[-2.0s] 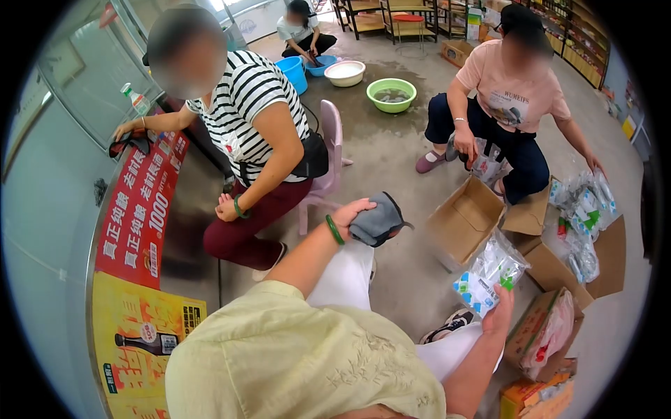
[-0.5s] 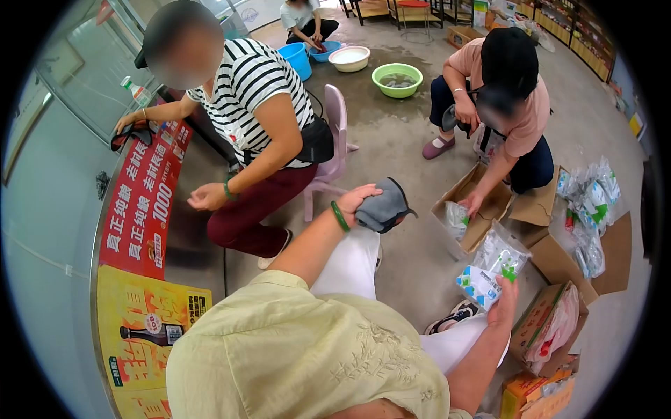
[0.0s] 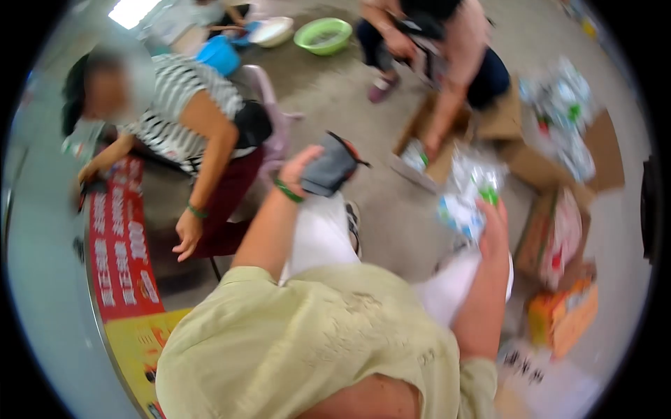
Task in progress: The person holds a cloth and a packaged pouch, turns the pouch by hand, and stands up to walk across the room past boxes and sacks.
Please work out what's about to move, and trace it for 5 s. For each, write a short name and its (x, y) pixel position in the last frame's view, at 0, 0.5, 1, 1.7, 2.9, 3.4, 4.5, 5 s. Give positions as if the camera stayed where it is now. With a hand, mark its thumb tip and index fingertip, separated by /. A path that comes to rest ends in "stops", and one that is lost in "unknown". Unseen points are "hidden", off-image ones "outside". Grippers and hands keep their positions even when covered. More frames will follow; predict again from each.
silver pouch with blue and green print: (471, 194) (486, 194) (481, 194) (485, 195) stops
right hand: (479, 200)/(482, 188) (493, 198)/(493, 191) (486, 201)/(489, 192) (486, 201)/(490, 192) (488, 201)/(489, 193) (488, 205)/(491, 198) (494, 199)/(496, 193) (494, 196)/(496, 190)

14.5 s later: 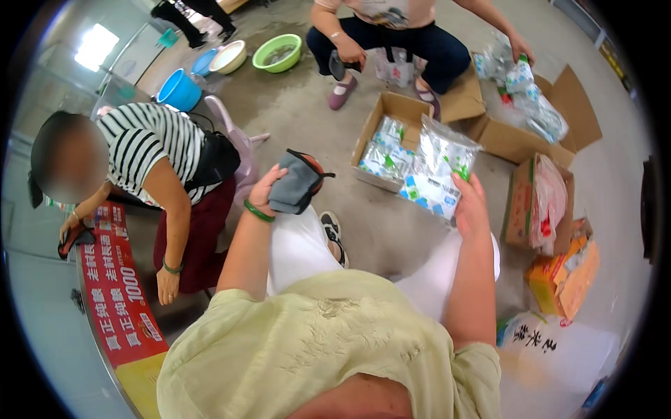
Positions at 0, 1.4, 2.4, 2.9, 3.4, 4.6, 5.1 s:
silver pouch with blue and green print: (439, 168) (441, 183) (444, 186) (448, 187) (448, 181) (442, 185) (442, 185)
left hand: (283, 171)/(294, 163) (282, 176)/(297, 167) (294, 175)/(307, 167) (297, 173)/(309, 164) stops
right hand: (455, 174)/(453, 166) (452, 183)/(448, 177) (453, 187)/(451, 179) (456, 189)/(458, 180) (458, 189)/(460, 178) (456, 180)/(450, 178) (453, 184)/(448, 180)

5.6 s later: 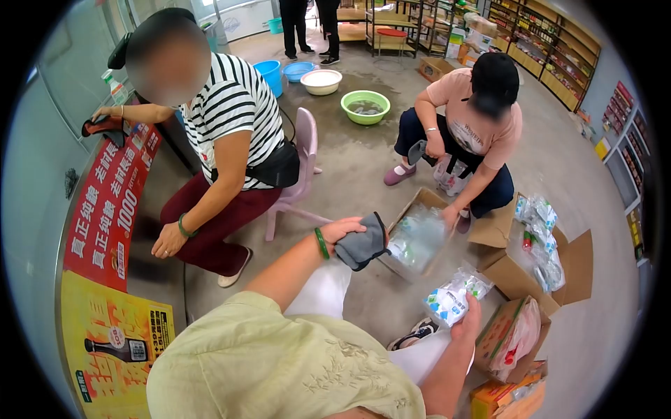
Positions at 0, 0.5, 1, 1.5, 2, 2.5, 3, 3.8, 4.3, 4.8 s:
grey and orange cloth: (362, 241) (363, 243) (459, 229) (402, 135) (379, 243) (362, 238) (362, 238) (370, 239) (378, 248) (477, 282)
silver pouch with blue and green print: (457, 295) (453, 298) (451, 300) (449, 293) (452, 297) (451, 294) (457, 287) (462, 285) (474, 282) (461, 274)
left hand: (365, 228)/(377, 226) (370, 232)/(377, 233) (473, 210)/(488, 197) (406, 113)/(412, 106) (388, 230)/(394, 227) (366, 224)/(373, 222) (367, 224)/(374, 223) (373, 228)/(380, 227) (382, 238)/(394, 234) (457, 293)/(481, 290)
right hand: (469, 294)/(468, 289) (468, 293)/(461, 290) (465, 292)/(459, 291) (463, 287)/(457, 286) (468, 291)/(462, 288) (466, 289)/(459, 286) (471, 288)/(464, 284) (466, 294)/(472, 287) (473, 292)/(480, 281) (458, 294)/(469, 276)

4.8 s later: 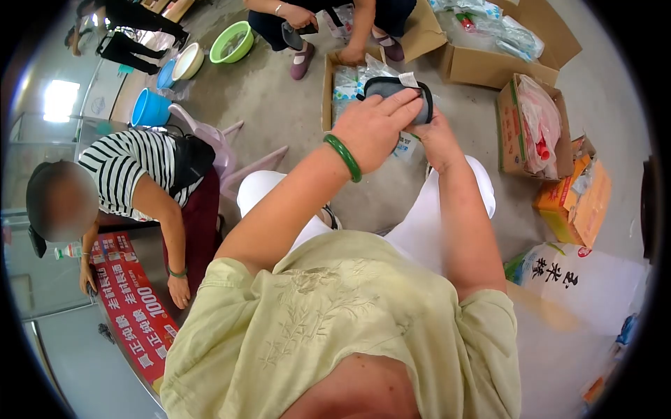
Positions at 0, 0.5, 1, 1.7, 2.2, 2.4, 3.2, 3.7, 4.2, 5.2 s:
grey and orange cloth: (401, 98) (281, 118) (333, 113) (358, 122) (369, 137) (429, 121) (386, 145) (335, 121) (260, 135) (273, 147)
silver pouch with blue and green print: (390, 103) (387, 112) (383, 120) (409, 107) (422, 84) (416, 82) (431, 82) (395, 80) (420, 84) (395, 89)
left hand: (388, 129)/(415, 104) (273, 113)/(283, 95) (332, 131)/(343, 109) (346, 113)/(378, 87) (357, 127)/(382, 105) (412, 144)/(434, 126) (370, 143)/(388, 119) (324, 110)/(337, 89) (247, 130)/(263, 116) (261, 140)/(271, 127)
right hand: (404, 125)/(404, 97) (395, 124)/(395, 98) (393, 127)/(394, 105) (427, 94)/(413, 91) (449, 85)/(431, 80) (440, 90)/(425, 89) (461, 87)/(443, 77) (412, 93)/(410, 79) (427, 95)/(431, 81) (409, 97)/(412, 87)

